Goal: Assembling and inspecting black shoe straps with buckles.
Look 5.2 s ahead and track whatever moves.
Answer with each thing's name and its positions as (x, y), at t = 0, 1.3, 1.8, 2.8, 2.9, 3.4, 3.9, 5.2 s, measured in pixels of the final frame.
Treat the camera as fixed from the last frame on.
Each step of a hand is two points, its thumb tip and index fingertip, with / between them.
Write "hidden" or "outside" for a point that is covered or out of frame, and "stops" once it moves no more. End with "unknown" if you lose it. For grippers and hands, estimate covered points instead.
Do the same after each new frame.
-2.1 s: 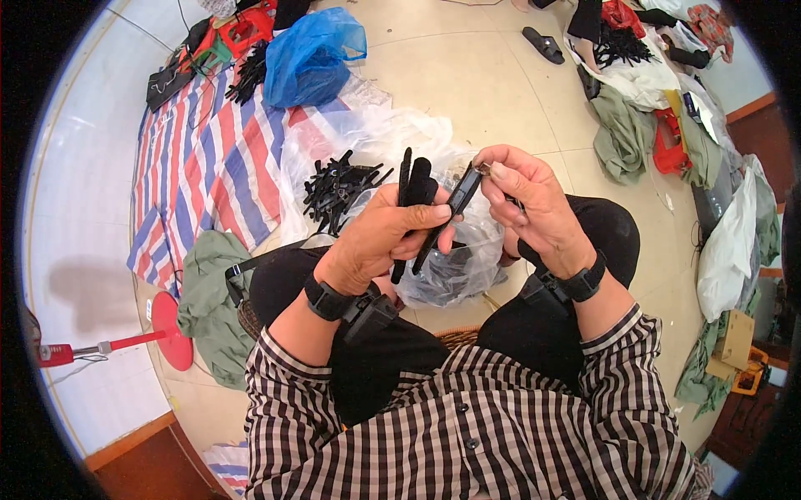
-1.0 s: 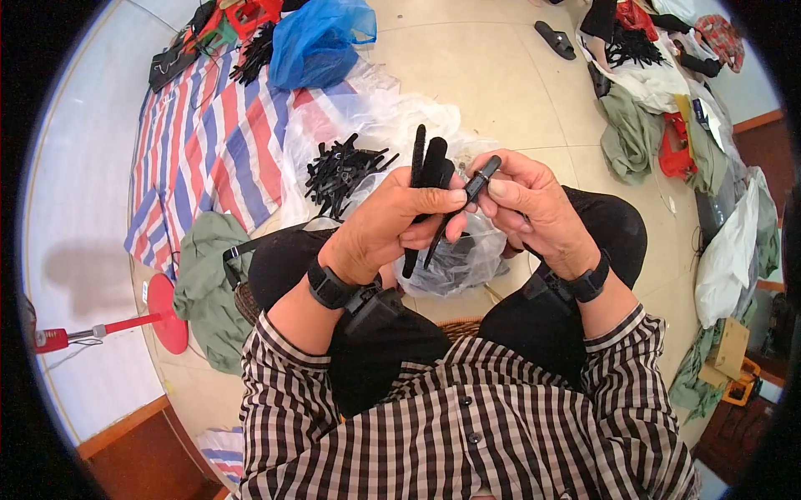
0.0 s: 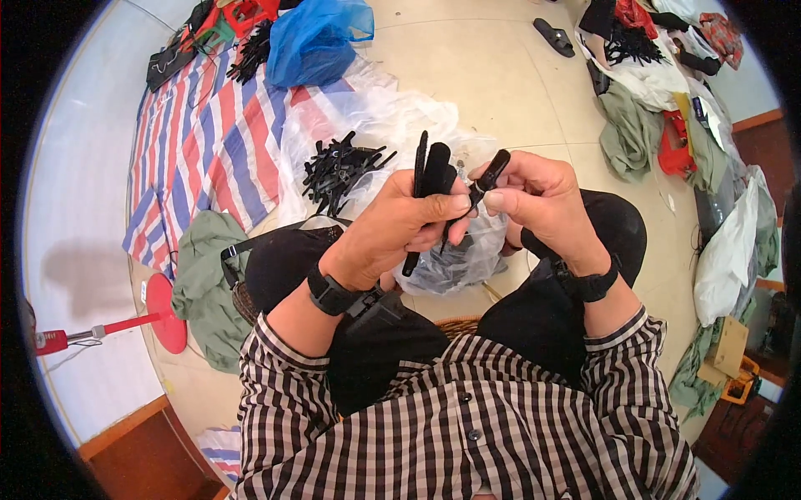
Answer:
bundle of black straps: (433, 172) (429, 162) (424, 168) (379, 171) (390, 175) (340, 148) (375, 152) (410, 178)
black strap with metal buckle: (478, 190) (471, 201) (475, 204) (465, 213) (461, 216) (401, 152) (436, 168) (466, 209)
left hand: (464, 198)/(466, 201) (453, 182)/(453, 197) (459, 197)/(457, 204) (425, 195)/(430, 201) (434, 203)/(437, 206) (381, 155)/(386, 164) (412, 168)/(408, 179) (444, 206)/(448, 204)
right hand: (490, 196)/(490, 189) (476, 214)/(476, 196) (474, 221)/(473, 198) (465, 234)/(461, 198) (463, 236)/(457, 201) (509, 133)/(494, 150) (514, 156)/(481, 143) (467, 228)/(461, 194)

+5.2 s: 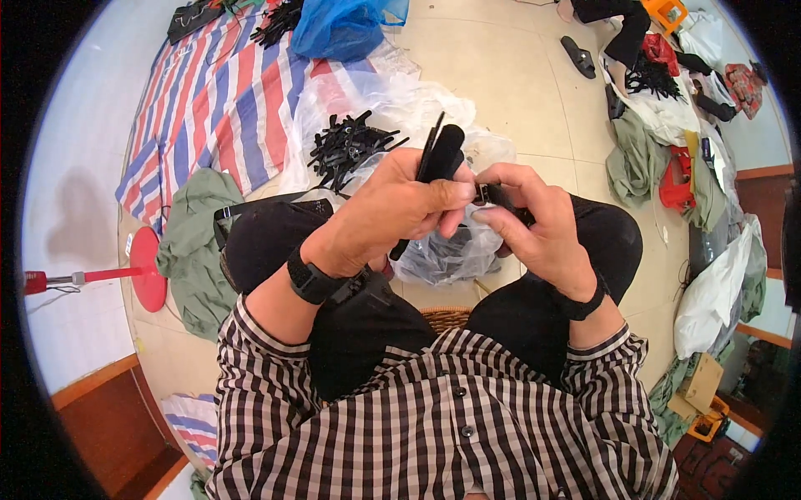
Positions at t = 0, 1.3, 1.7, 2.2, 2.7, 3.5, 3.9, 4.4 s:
bundle of black straps: (441, 155) (438, 161) (431, 157) (448, 176) (450, 174) (446, 175) (448, 180) (453, 179)
black strap with metal buckle: (488, 195) (502, 206) (499, 212) (493, 228) (497, 225) (501, 227) (495, 231) (491, 233)
left hand: (470, 187)/(472, 187) (474, 196)/(474, 202) (472, 194)/(473, 204) (479, 221)/(471, 224) (480, 223)/(476, 222) (483, 224)/(471, 227) (476, 231)/(470, 229) (473, 231)/(466, 227)
right hand: (485, 214)/(485, 181) (489, 228)/(497, 189) (488, 232)/(496, 193) (483, 246)/(493, 207) (487, 247)/(500, 214) (487, 245)/(501, 210) (486, 248)/(494, 214) (487, 251)/(488, 218)

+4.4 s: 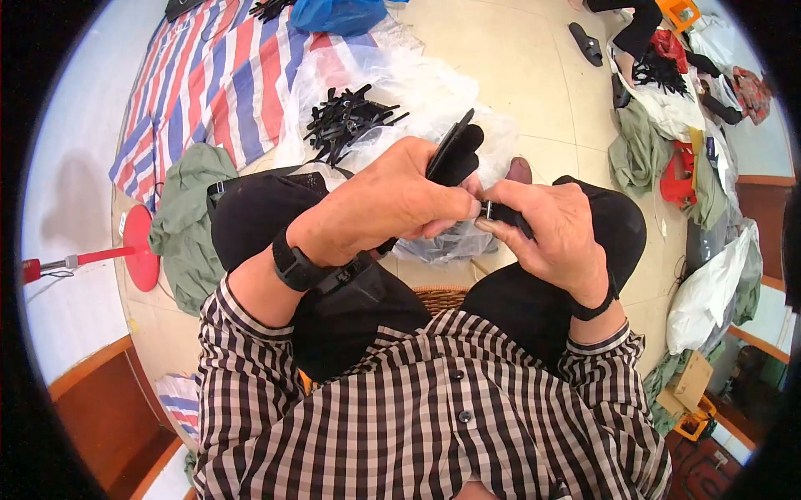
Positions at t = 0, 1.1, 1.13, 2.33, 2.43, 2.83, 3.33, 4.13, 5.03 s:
bundle of black straps: (456, 151) (456, 152) (455, 153) (460, 162) (461, 164) (454, 155) (440, 143) stops
black strap with metal buckle: (493, 210) (492, 206) (492, 206) (488, 193) (486, 189) (483, 192) (486, 181) (494, 184) (497, 200)
left hand: (474, 207)/(467, 202) (478, 203)/(474, 204) (478, 202)/(474, 203) (472, 193)/(464, 193) (468, 190)/(458, 192) (468, 191)/(455, 204) (469, 180)/(470, 189) (478, 182)/(477, 183) (473, 195)/(469, 196)
right hand: (487, 229)/(491, 195) (491, 222)/(489, 190) (491, 222)/(489, 189) (490, 197)/(487, 188) (486, 198)/(486, 190) (482, 197)/(489, 192) (494, 184)/(488, 175) (489, 204)/(487, 173) (488, 220)/(495, 184)

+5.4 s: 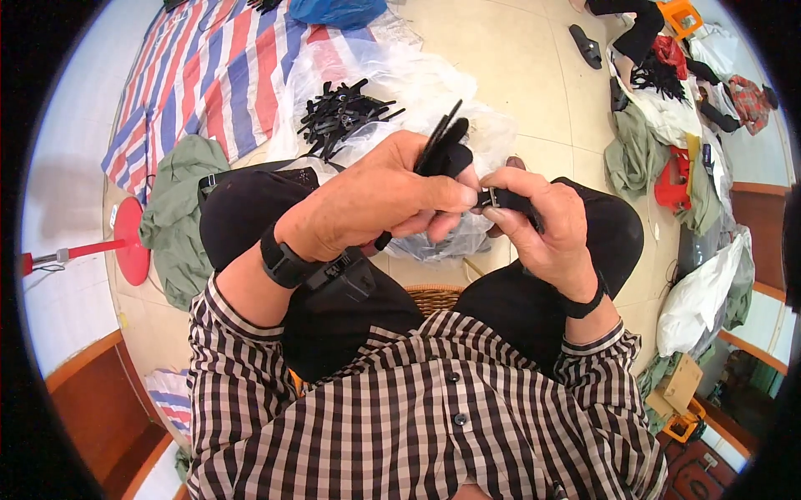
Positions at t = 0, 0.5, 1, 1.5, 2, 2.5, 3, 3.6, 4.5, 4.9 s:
bundle of black straps: (443, 147) (451, 162) (454, 171) (457, 176) (460, 187) (459, 188) (455, 179) (464, 192) (453, 176) (435, 171)
black strap with metal buckle: (494, 197) (498, 212) (503, 219) (499, 222) (506, 224) (502, 228) (503, 219) (498, 215) (493, 197) (475, 186)
left hand: (479, 196)/(475, 199) (483, 210)/(474, 209) (486, 222)/(477, 215) (480, 223)/(476, 220) (488, 230)/(481, 223) (483, 233)/(476, 228) (476, 225)/(471, 220) (474, 224)/(469, 216) (472, 208)/(473, 212) (461, 196)/(455, 206)
right hand: (487, 220)/(492, 180) (488, 226)/(496, 195) (491, 230)/(504, 197) (491, 233)/(500, 202) (494, 240)/(509, 202) (489, 246)/(503, 209) (515, 242)/(503, 199) (499, 223)/(492, 211) (490, 213)/(492, 200) (472, 197)/(468, 184)

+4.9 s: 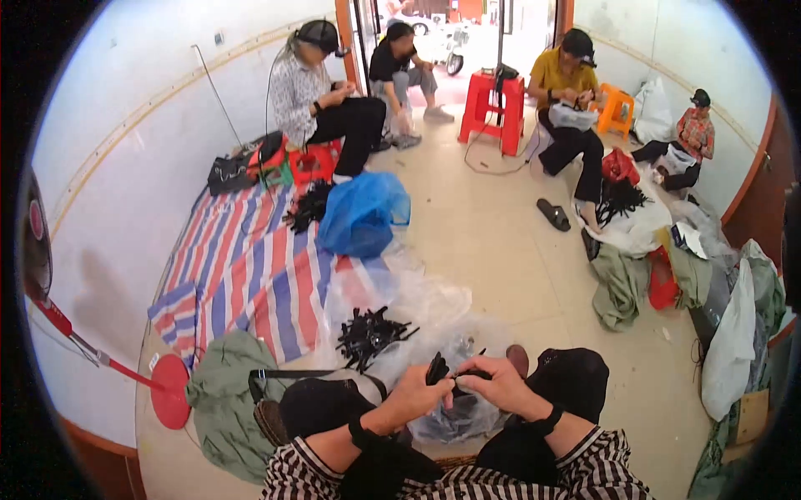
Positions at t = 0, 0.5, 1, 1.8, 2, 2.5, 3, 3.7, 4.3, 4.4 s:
bundle of black straps: (436, 370) (435, 355) (433, 358) (434, 350) (433, 348) (431, 349) (435, 352) (437, 352) (439, 354) (441, 357)
black strap with metal buckle: (463, 374) (459, 358) (464, 361) (460, 352) (465, 348) (466, 348) (466, 348) (465, 352) stops
left hand: (454, 382)/(452, 389) (449, 365)/(448, 366) (450, 365)/(454, 371) (452, 356)/(456, 359) (451, 358)/(457, 360) (451, 358)/(454, 355) (455, 360)/(453, 349) (458, 362)/(458, 366) stops
right hand: (463, 381)/(460, 374) (456, 366)/(455, 360) (458, 361)/(458, 359) (459, 358)/(467, 358) (461, 355)/(469, 356) (466, 351)/(465, 356) (467, 351)/(468, 359) (467, 353)/(471, 359) stops

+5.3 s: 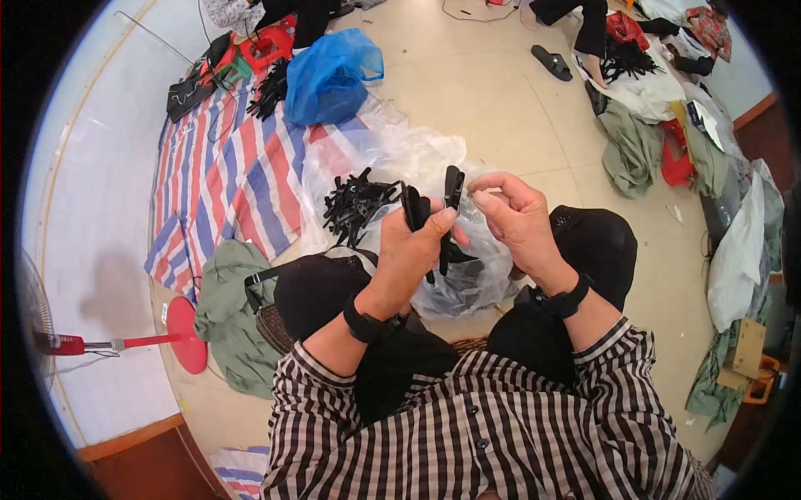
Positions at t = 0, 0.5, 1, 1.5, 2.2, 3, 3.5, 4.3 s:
bundle of black straps: (416, 209) (428, 212) (421, 214) (417, 206) (421, 207) (426, 220) (429, 223) (437, 240)
black strap with metal buckle: (452, 197) (466, 202) (463, 197) (460, 185) (459, 189) (454, 196) (458, 199) (469, 217)
left hand: (452, 210)/(455, 216) (465, 217)/(468, 220) (458, 218)/(455, 217) (453, 205)/(454, 208) (450, 203)/(451, 207) (456, 210)/(451, 210) (457, 212)/(450, 210) (459, 236)/(459, 229)
right hand: (481, 195)/(474, 192) (482, 185)/(476, 187) (484, 189)/(479, 189) (479, 187)/(478, 196) (469, 198)/(471, 209) (471, 194)/(461, 192) (473, 194)/(460, 195) (479, 206)/(474, 215)

